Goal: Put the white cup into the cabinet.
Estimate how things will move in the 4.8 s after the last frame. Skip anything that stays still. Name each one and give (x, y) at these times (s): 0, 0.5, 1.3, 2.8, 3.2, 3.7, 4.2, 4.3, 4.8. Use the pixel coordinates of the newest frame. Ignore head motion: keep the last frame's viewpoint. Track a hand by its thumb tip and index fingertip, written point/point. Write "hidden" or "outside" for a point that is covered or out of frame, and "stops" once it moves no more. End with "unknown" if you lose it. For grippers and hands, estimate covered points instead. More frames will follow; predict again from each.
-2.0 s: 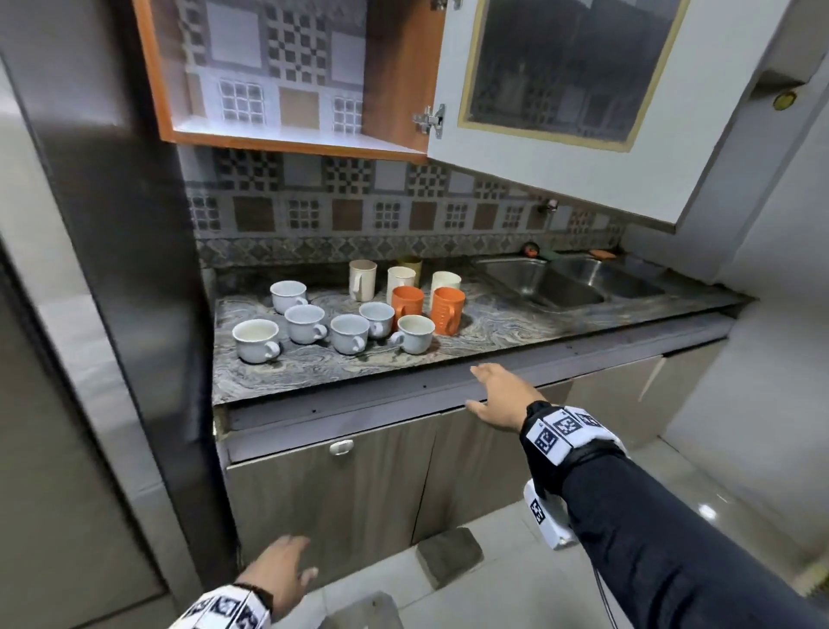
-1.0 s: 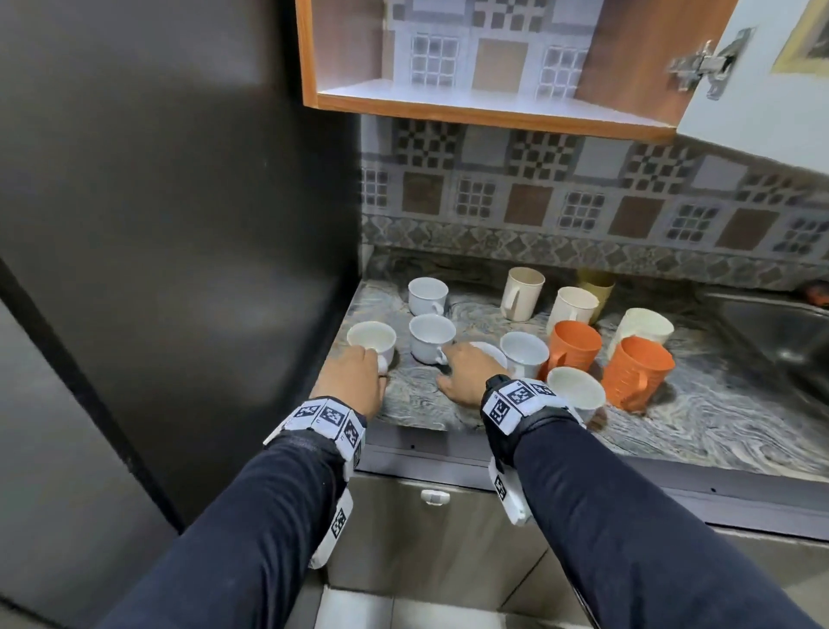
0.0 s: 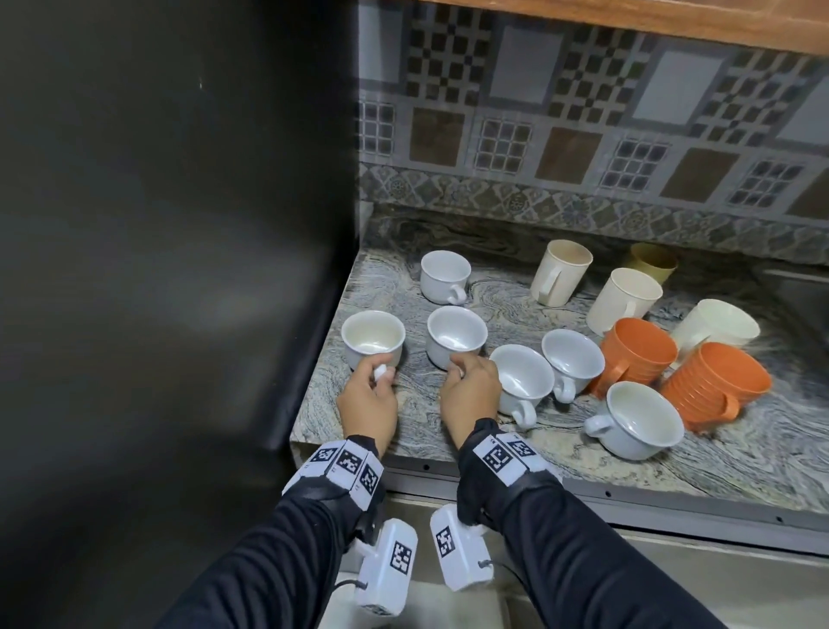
white cup: (373, 337) (374, 339) (370, 211) outside outside outside outside stops
white cup: (456, 336) (457, 339) (523, 232) outside outside outside outside stops
left hand: (388, 371)/(393, 359) (387, 375)/(396, 364) (397, 265)/(415, 230) outside outside outside outside outside outside
right hand: (453, 366)/(450, 357) (449, 366)/(433, 360) (543, 272)/(522, 271) outside outside outside outside outside outside

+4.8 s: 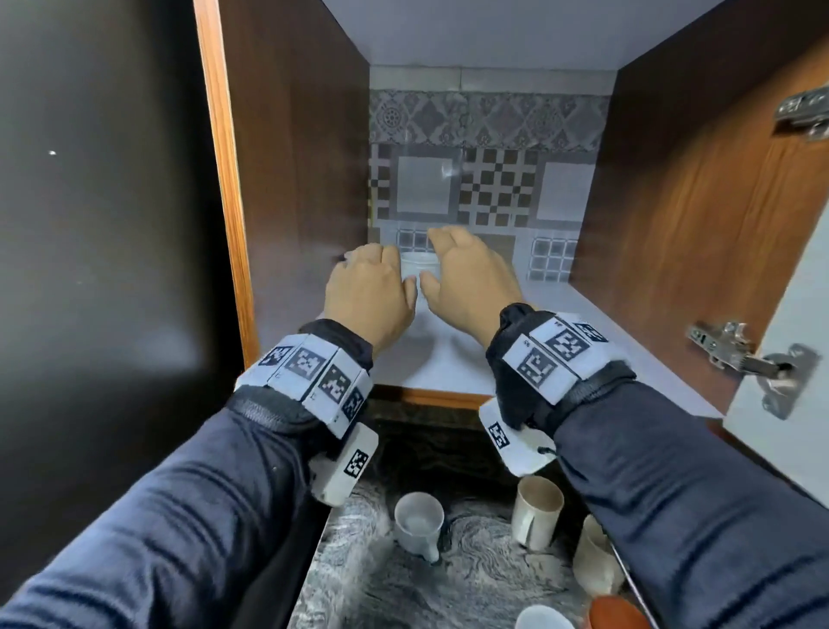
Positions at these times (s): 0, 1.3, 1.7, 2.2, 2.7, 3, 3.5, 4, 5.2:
white cup: outside outside outside outside (442, 605) (417, 569) (353, 448) (360, 294) (361, 296)
white cup: (544, 619) (544, 619) (544, 619) outside (520, 627) (500, 599) (477, 471) (419, 306) (418, 292)
left hand: (414, 272)/(390, 261) outside outside outside outside/(452, 627) outside/(426, 616) (330, 551)/(351, 530) (348, 301)/(364, 282) (362, 302)/(340, 281)
right hand: (424, 265)/(430, 224) outside outside outside outside outside (496, 538)/(473, 540) (439, 313)/(414, 305) (410, 312)/(417, 289)

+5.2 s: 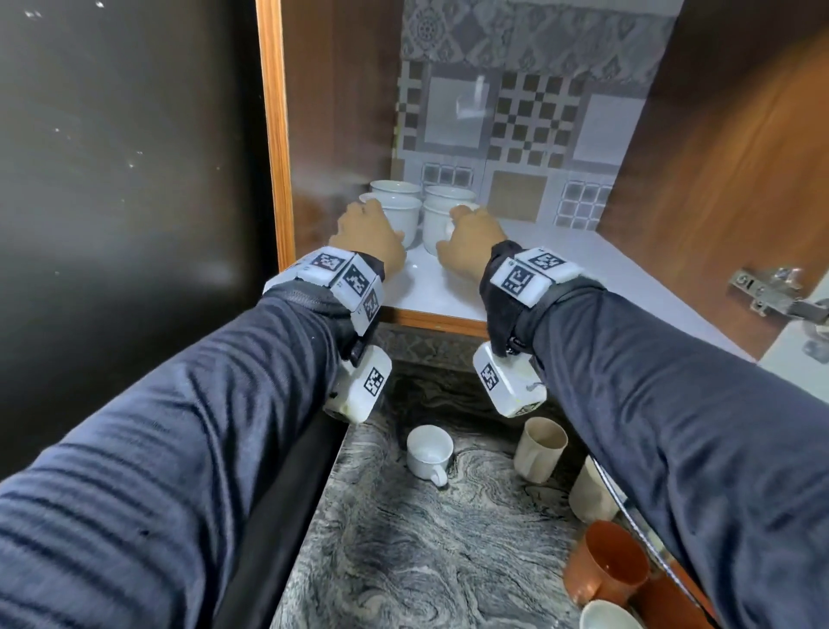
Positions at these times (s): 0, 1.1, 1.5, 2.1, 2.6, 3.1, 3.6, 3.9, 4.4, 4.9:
white cup: (429, 451) (429, 451) (429, 451) (432, 444) (431, 452) (422, 487) (390, 442) (363, 379) (378, 250) (380, 243)
white cup: (609, 617) (609, 617) (609, 617) (609, 617) outside (535, 578) (506, 457) (521, 376) (467, 267) (447, 251)
left hand: (396, 231)/(372, 209) (450, 468)/(448, 448) (440, 493)/(442, 473) (443, 479)/(449, 467) (429, 482)/(434, 479) (409, 507)/(420, 494) (372, 488)/(390, 478) (342, 455)/(359, 442) (364, 269)/(377, 241) (368, 246)/(377, 226)
right hand: (444, 244)/(451, 222) (526, 509)/(538, 465) outside/(553, 627) outside outside/(554, 619) (533, 627)/(520, 611) (516, 511)/(502, 505) (543, 431)/(531, 428) (482, 264)/(463, 260) (460, 249)/(440, 245)

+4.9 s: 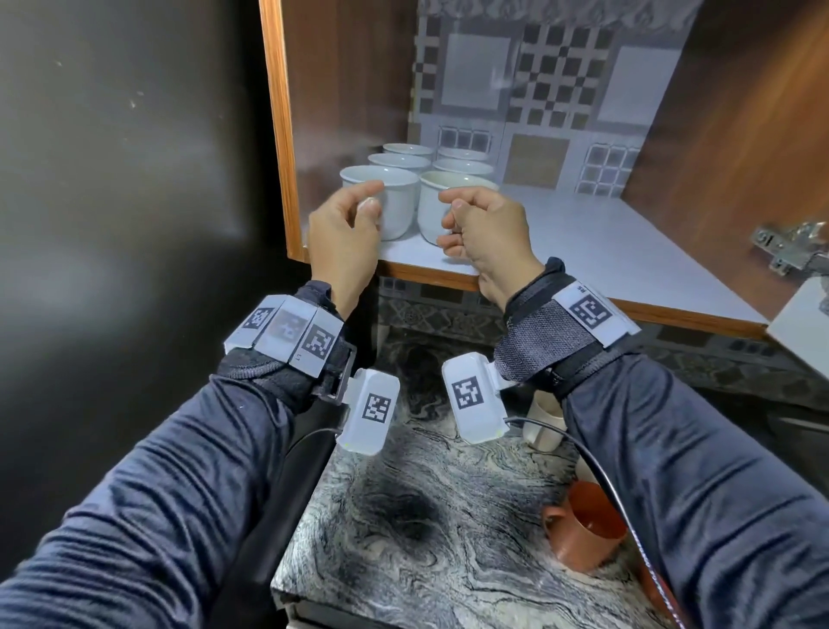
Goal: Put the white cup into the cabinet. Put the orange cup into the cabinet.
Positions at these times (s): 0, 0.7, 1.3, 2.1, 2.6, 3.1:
ribbed orange mug: (658, 593) (658, 593) (658, 593) (658, 593) (658, 593) (696, 579)
left hand: (369, 199)/(379, 181) (394, 241)/(378, 204) (451, 383)/(425, 341) (584, 555)/(584, 512) (567, 530)/(577, 510) (562, 533)/(577, 533)
right hand: (461, 204)/(439, 198) (442, 263)/(471, 204) (457, 397)/(478, 343) (658, 604)/(688, 581) (678, 608)/(687, 576) (667, 601)/(656, 599)

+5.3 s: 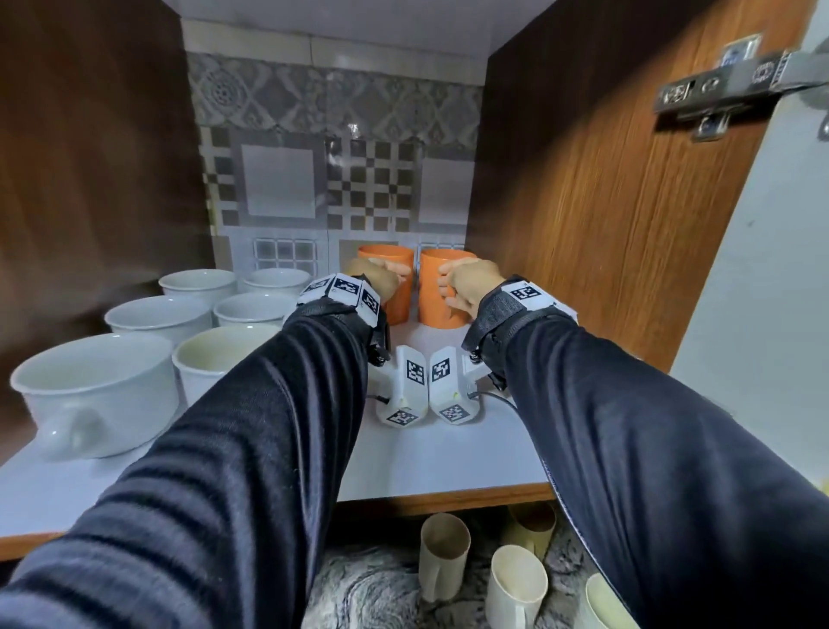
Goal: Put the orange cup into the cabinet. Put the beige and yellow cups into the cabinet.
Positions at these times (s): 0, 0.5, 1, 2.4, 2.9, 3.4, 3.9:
cream mug: (516, 586) (516, 586) (516, 586) (516, 586) (516, 586) (513, 597) outside
pale ribbed cream mug: (604, 606) (604, 606) (604, 606) (604, 606) (604, 606) outside outside
left hand: (397, 278)/(411, 277) (391, 265)/(379, 268) (376, 280)/(354, 274) outside outside/(532, 617) outside/(535, 627) outside
right hand: (447, 275)/(437, 275) (442, 303)/(446, 300) (447, 285)/(459, 283) outside outside outside outside

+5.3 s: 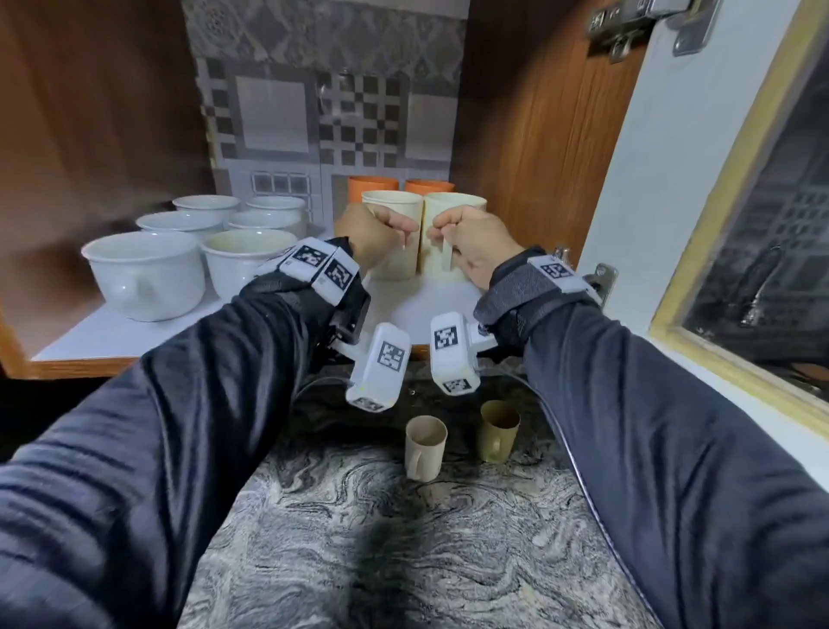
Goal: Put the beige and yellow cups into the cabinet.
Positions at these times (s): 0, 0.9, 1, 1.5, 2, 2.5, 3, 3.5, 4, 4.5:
beige mug: (425, 447) (425, 447) (425, 447) (425, 447) (425, 447) (425, 447) (421, 449) (387, 511) (321, 512) (365, 265)
mustard yellow mug: (497, 431) (497, 431) (497, 431) (497, 431) (497, 431) (497, 431) (495, 443) (461, 506) (442, 479) (467, 273)
left hand: (390, 243)/(419, 234) (415, 261)/(398, 234) (416, 267)/(400, 244) (423, 402)/(392, 349) (429, 485)/(409, 446) (410, 484)/(421, 457) (415, 478)/(434, 466) (392, 510)/(409, 499) (314, 559)/(339, 515) (376, 291)/(390, 252)
right hand: (446, 236)/(435, 228) (435, 260)/(447, 230) (434, 263)/(440, 236) (434, 417)/(444, 364) (473, 496)/(486, 472) (492, 459)/(491, 447) (485, 456)/(475, 449) (453, 504)/(448, 488) (459, 532)/(440, 518) (472, 276)/(460, 256)

